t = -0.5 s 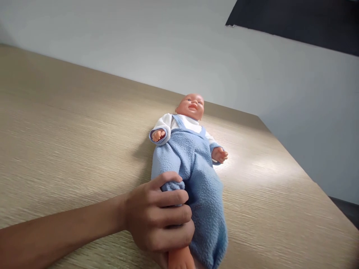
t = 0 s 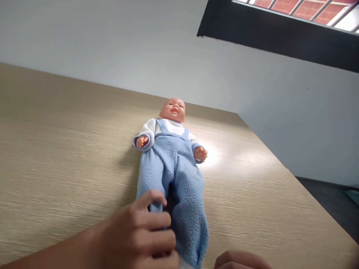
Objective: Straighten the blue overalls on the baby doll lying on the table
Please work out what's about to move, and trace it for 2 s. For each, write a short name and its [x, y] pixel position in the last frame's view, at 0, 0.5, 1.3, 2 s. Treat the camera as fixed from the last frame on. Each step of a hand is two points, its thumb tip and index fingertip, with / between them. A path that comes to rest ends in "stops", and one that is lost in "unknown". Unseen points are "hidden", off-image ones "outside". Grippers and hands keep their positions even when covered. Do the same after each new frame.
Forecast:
left hand: [175, 252]/[168, 257] [175, 263]/[183, 257] [194, 267]/[186, 252] [185, 256]/[193, 262]

